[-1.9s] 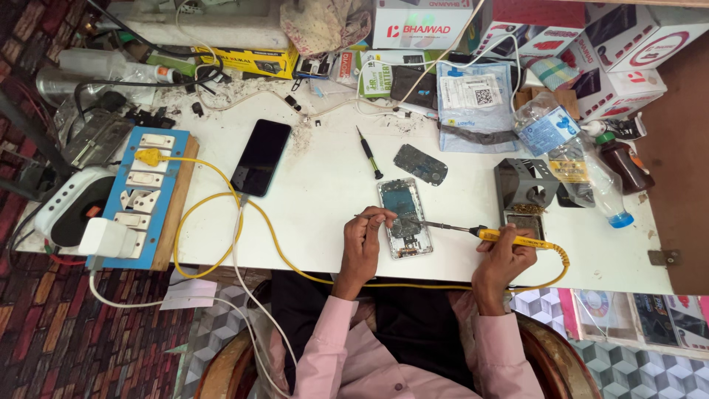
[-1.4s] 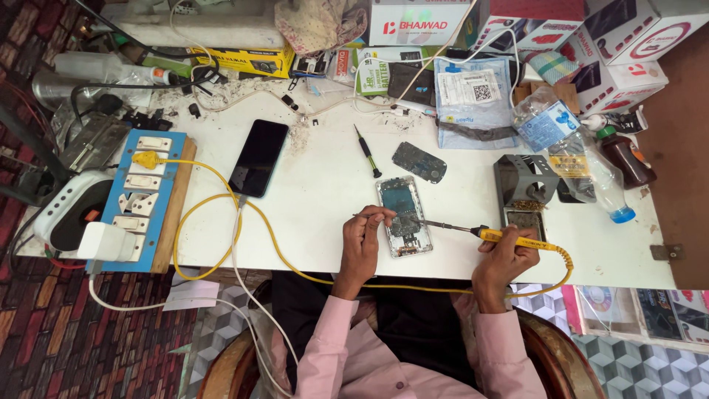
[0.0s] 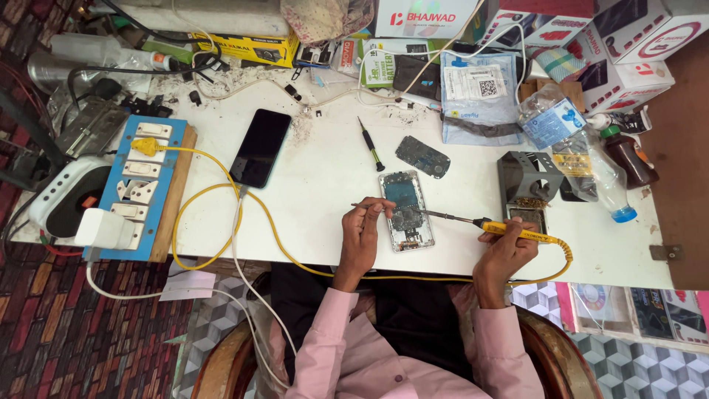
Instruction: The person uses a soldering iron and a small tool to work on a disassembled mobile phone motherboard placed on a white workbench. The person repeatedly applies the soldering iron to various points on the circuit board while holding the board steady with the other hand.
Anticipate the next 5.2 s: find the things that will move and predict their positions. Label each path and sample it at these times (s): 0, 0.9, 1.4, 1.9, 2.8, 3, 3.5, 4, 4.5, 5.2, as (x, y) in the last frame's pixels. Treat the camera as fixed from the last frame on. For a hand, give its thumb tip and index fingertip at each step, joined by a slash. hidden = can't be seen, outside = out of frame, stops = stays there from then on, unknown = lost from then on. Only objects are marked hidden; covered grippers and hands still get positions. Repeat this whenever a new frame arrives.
yellow soldering iron: (494, 227) (493, 230) (496, 231) (496, 230) (505, 229) (510, 227) (516, 234) (513, 234) (509, 230) (502, 224)
disassembled white phone with exposed circuit board: (405, 211) (405, 211) (405, 211) (405, 211) (404, 210) (402, 211) (429, 219) (413, 218) (419, 209) (419, 209)
thin metal tweezers: (373, 206) (373, 206) (373, 205) (371, 204) hidden hidden hidden hidden (360, 200) (373, 192)
left hand: (378, 202)/(394, 206) (378, 201)/(393, 205) (378, 201)/(393, 205) (375, 200)/(391, 205) (391, 217)/(361, 215) (405, 228)/(367, 209) (427, 233)/(386, 196) (403, 238)/(375, 191) (345, 174)/(363, 169) (359, 171)/(370, 164)
right hand: (517, 217)/(506, 229) (517, 222)/(508, 232) (522, 222)/(509, 230) (522, 222)/(511, 231) (540, 225)/(521, 227) (545, 229)/(526, 229) (551, 234)/(531, 234) (546, 233)/(528, 233) (545, 231)/(524, 229) (532, 226)/(518, 228)

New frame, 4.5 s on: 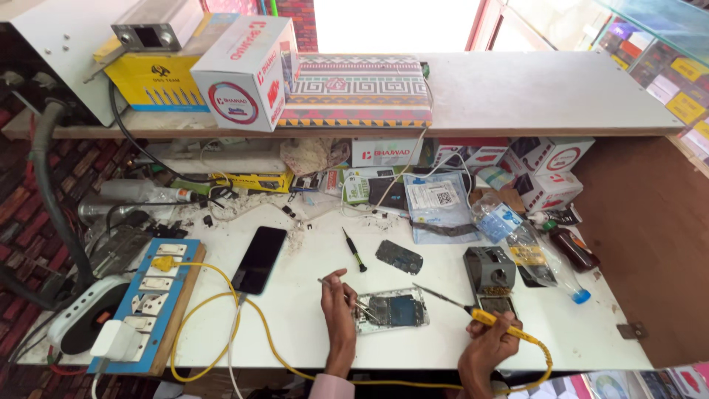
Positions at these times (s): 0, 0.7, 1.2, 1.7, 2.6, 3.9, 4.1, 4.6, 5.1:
yellow soldering iron: (482, 316) (475, 311) (469, 313) (469, 310) (464, 306) (461, 305) (460, 305) (467, 307) (470, 305)
thin metal tweezers: (347, 298) (358, 291) stops
left hand: (332, 275)/(348, 271) (344, 272)/(354, 266) (353, 282)/(354, 270) (344, 281)/(352, 273) (351, 282)/(359, 277) (352, 284)/(363, 284) (357, 285)/(365, 285) (360, 286)/(368, 291) (360, 284)/(370, 291)
right hand: (510, 313)/(495, 314) (499, 309)/(490, 313) (492, 302)/(485, 314) (487, 297)/(481, 309) (481, 296)/(471, 305) (481, 294)/(474, 304) (480, 294)/(473, 304) (491, 296)/(480, 305) (486, 297)/(482, 304)

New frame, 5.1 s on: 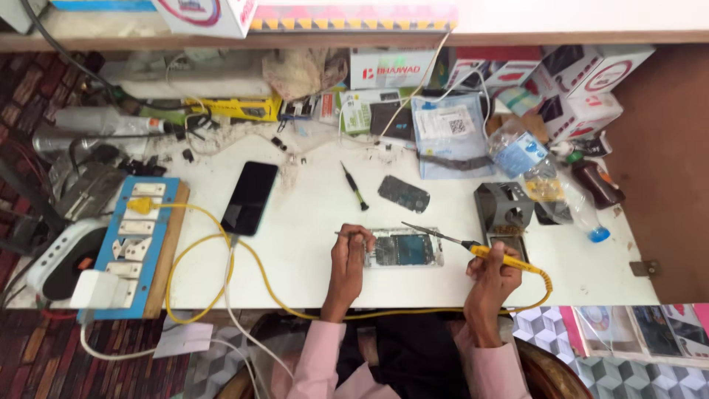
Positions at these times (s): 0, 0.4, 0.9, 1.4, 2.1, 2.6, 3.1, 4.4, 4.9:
yellow soldering iron: (480, 250) (482, 258) (480, 258) (474, 257) (470, 258) (466, 253) stops
right hand: (499, 244)/(493, 249) (505, 248)/(494, 260) (499, 246)/(491, 259) (493, 244)/(484, 256) (489, 244)/(485, 257) (485, 242)/(480, 254) stops

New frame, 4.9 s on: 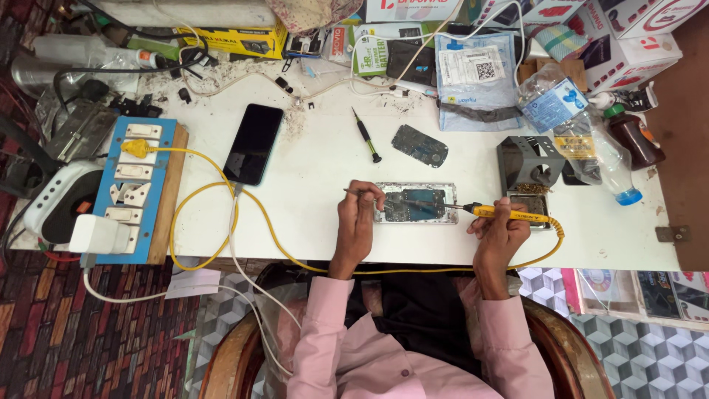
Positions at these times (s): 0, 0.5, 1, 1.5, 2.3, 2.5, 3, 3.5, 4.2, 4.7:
right hand: (506, 197)/(498, 209) (500, 196)/(492, 208) (503, 203)/(499, 213) (503, 200)/(496, 211) (505, 199)/(495, 210) (504, 197)/(495, 209) (513, 207)/(507, 216) (513, 205)/(504, 215) (511, 206)/(502, 213) (519, 208)/(507, 215)

